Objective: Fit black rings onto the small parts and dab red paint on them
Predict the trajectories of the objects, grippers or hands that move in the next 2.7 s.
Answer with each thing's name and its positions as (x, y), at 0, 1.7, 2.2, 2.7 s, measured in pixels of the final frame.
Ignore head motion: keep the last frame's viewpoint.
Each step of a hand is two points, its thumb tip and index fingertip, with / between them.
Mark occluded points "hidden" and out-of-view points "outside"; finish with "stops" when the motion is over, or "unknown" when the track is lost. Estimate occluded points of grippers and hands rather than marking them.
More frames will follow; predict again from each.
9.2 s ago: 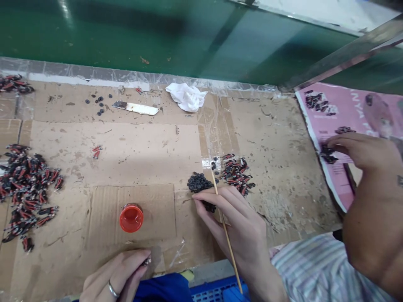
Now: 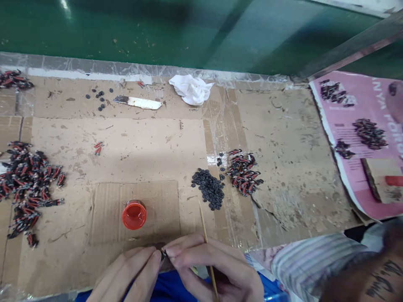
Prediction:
thin wooden stick: (209, 254) (218, 241) (205, 246) (212, 226)
small metal-tipped part: (161, 255) hidden hidden (143, 256)
right hand: (175, 264)/(176, 268) (157, 230)/(146, 231) (148, 233)/(143, 236) (204, 228)/(185, 238)

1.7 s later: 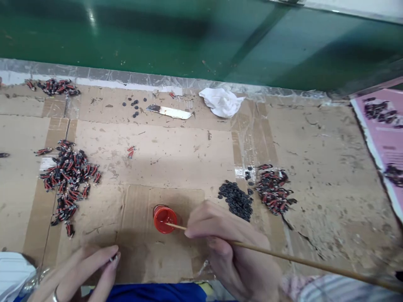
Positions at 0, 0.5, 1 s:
thin wooden stick: (283, 257) (261, 260) (258, 242)
right hand: (213, 237)/(188, 236) (196, 238)/(181, 241) (248, 242)/(225, 250)

